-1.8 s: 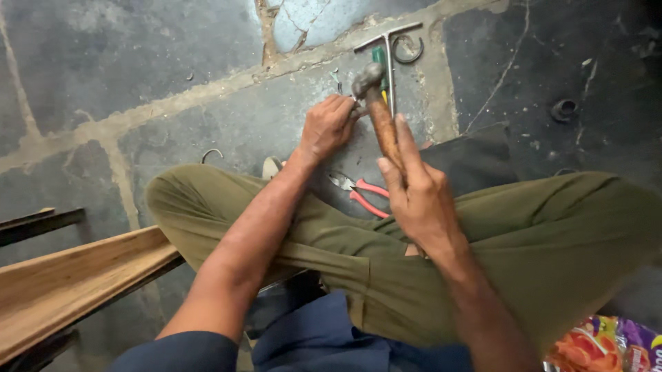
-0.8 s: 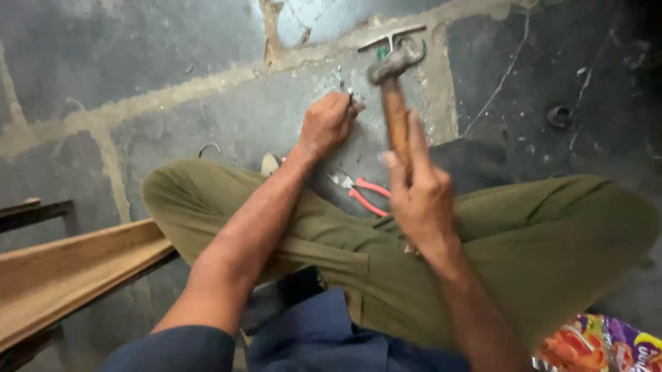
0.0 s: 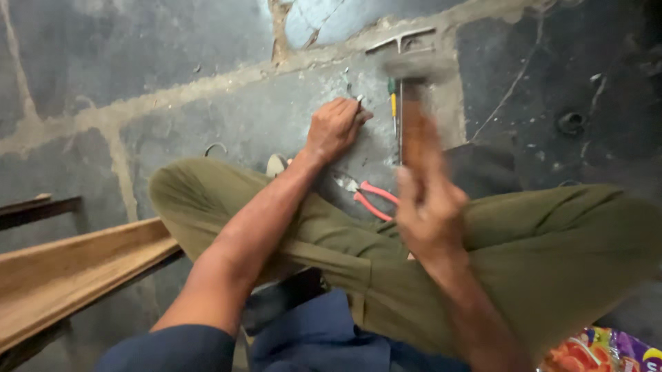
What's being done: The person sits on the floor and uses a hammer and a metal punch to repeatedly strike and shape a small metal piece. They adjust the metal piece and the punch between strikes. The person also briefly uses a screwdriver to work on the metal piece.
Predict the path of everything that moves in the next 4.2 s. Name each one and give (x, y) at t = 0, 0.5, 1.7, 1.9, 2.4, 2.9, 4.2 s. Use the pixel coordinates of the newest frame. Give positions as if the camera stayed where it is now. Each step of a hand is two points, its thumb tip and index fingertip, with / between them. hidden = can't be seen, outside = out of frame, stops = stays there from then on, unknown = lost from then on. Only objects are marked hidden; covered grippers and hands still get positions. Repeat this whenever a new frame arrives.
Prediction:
ball-peen hammer with wooden handle: (415, 132) (389, 147) (416, 134) (411, 136) (401, 140) (470, 130) (427, 140)
thin metal punch: (358, 103) (359, 106) (349, 97) (347, 95) (354, 106) (353, 98) (362, 103)
right hand: (398, 172)/(433, 122) (385, 166)/(413, 120) (408, 166)/(438, 124) (404, 164)/(432, 123) (396, 171)/(423, 132) (435, 176)/(480, 131) (393, 166)/(423, 128)

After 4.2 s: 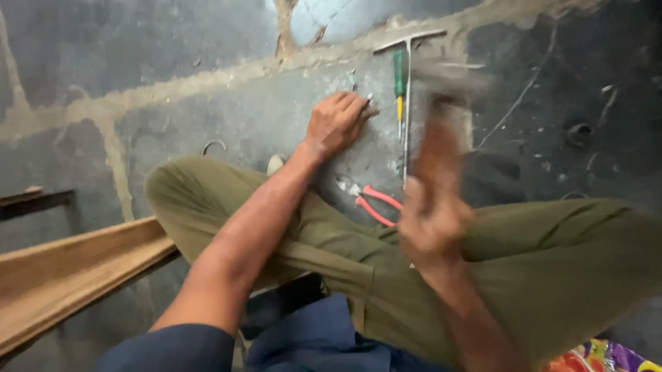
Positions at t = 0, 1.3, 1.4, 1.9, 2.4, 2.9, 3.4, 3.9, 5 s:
ball-peen hammer with wooden handle: (439, 147) (423, 138) (402, 145) (437, 146) (395, 143) (455, 129) (439, 136) (403, 141) (398, 143)
thin metal punch: (367, 101) (358, 100) (361, 103) (369, 102) (363, 96) (358, 90) (350, 90) (364, 100) (368, 101)
small dark metal piece: (372, 113) (366, 109) (369, 110) (374, 109) (371, 106) (369, 102) (362, 105) (372, 111) (376, 107)
right hand: (402, 172)/(435, 134) (413, 168)/(448, 128) (396, 172)/(422, 130) (392, 173)/(418, 127) (394, 161)/(422, 116) (441, 151)/(472, 117) (429, 153)/(460, 119) (396, 171)/(424, 127) (394, 163)/(425, 109)

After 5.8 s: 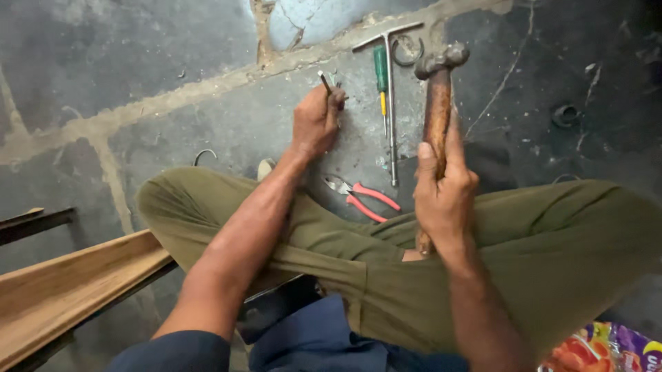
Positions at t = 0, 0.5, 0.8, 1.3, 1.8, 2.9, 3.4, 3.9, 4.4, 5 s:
ball-peen hammer with wooden handle: (438, 126) (405, 133) (375, 141) (388, 134) (396, 129) (422, 133) (419, 126) (400, 128) (407, 128) (408, 126)
thin metal punch: (326, 85) (341, 98) (344, 98) (350, 99) (337, 90) (347, 92) (352, 92) (338, 84) (320, 81) (324, 83)
small dark metal piece: (339, 97) (350, 108) (352, 108) (356, 107) (346, 98) (355, 99) (356, 100) (344, 92) (331, 91) (336, 96)
left hand: (337, 97)/(338, 100) (351, 107)/(339, 108) (349, 109)/(343, 104) (357, 106)/(347, 104) (341, 98)/(338, 98) (355, 100)/(344, 99) (357, 101)/(347, 99) (338, 93)/(335, 91) (333, 90)/(327, 92) (338, 96)/(326, 98)
right hand: (424, 147)/(455, 113) (398, 165)/(428, 123) (373, 165)/(396, 113) (386, 165)/(411, 119) (388, 159)/(417, 117) (406, 172)/(451, 116) (405, 173)/(446, 117) (390, 149)/(414, 109) (400, 145)/(424, 110) (399, 144)/(423, 110)

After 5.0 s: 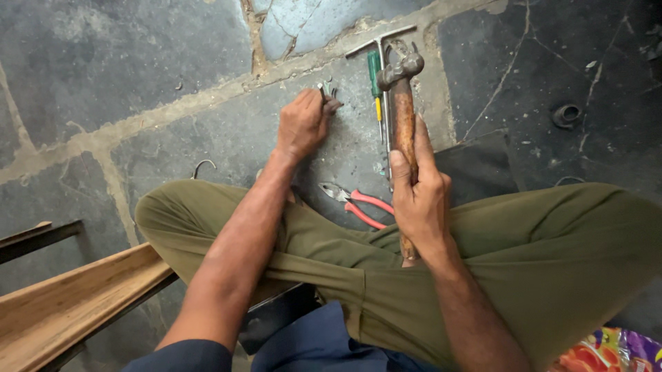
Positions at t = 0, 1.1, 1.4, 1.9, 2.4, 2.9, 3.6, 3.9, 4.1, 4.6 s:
ball-peen hammer with wooden handle: (404, 134) (357, 147) (361, 139) (437, 118) (413, 124) (374, 147) (409, 141) (393, 134) (422, 123) (363, 142)
thin metal punch: (322, 92) hidden hidden (313, 81) (320, 94) (338, 108) (343, 102) (313, 82) stops
small dark metal piece: (334, 104) hidden hidden (327, 94) (331, 106) (344, 114) (347, 110) (325, 92) stops
left hand: (336, 105)/(324, 106) (342, 107)/(336, 101) (342, 105)/(332, 102) (326, 94)/(326, 99) (333, 106)/(321, 107) (343, 114)/(337, 107) (345, 111)/(337, 108) (324, 94)/(323, 93) (323, 89)/(322, 93) (335, 108)/(328, 106)
right hand: (396, 152)/(420, 117) (361, 185)/(376, 134) (357, 163)/(370, 116) (424, 138)/(452, 101) (404, 145)/(432, 106) (368, 172)/(392, 119) (379, 164)/(407, 107) (385, 158)/(410, 116) (413, 147)/(440, 112) (363, 168)/(378, 125)

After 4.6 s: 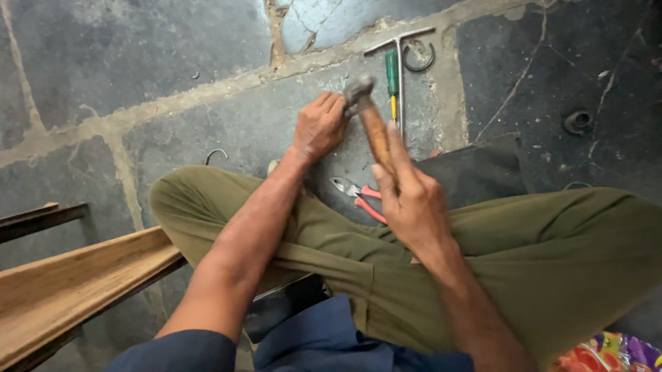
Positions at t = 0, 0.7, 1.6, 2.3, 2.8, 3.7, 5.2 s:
ball-peen hammer with wooden handle: (380, 145) (392, 142) (370, 128) (422, 125) (422, 131) (435, 128) (418, 111)
thin metal punch: (329, 82) (332, 84) hidden (341, 96) (351, 94) (321, 80) (353, 90)
small dark metal piece: (339, 95) (341, 94) hidden (351, 105) (357, 109) (334, 94) (360, 99)
left hand: (350, 112)/(343, 109) (340, 94)/(337, 92) (347, 104)/(339, 100) (353, 104)/(339, 106) (360, 107)/(348, 107) (336, 91)/(332, 98) (359, 100)/(349, 99)
right hand: (377, 170)/(395, 128) (390, 166)/(411, 127) (365, 149)/(381, 100) (416, 152)/(443, 111) (409, 165)/(440, 112) (425, 148)/(445, 114) (411, 161)/(435, 109)

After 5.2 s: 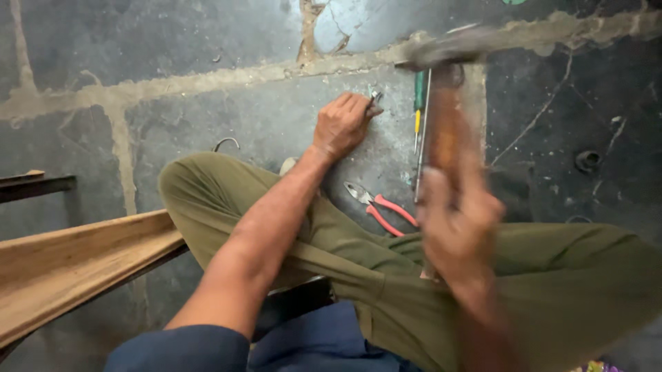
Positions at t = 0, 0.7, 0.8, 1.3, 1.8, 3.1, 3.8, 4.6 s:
ball-peen hammer with wooden handle: (445, 132) (424, 137) (390, 139) (473, 142) (448, 148) (391, 162) (420, 155) (412, 151)
thin metal punch: (371, 100) (368, 98) (362, 96) (335, 87) (342, 103) hidden (333, 100) (353, 109)
small dark metal piece: (376, 111) (374, 110) (369, 109) (347, 103) (352, 115) hidden (345, 111) (361, 119)
left hand: (376, 111)/(366, 109) (368, 112)/(361, 110) (364, 110)/(359, 108) (348, 99)/(346, 106) (353, 114)/(346, 113) (361, 123)/(360, 116) (345, 109)/(343, 110) (361, 118)/(351, 118)
right hand: (432, 179)/(461, 132) (401, 151)/(431, 97) (385, 160)/(402, 116) (462, 158)/(486, 125) (442, 165)/(466, 135) (394, 183)/(408, 149) (418, 173)/(428, 139) (403, 176)/(427, 135)

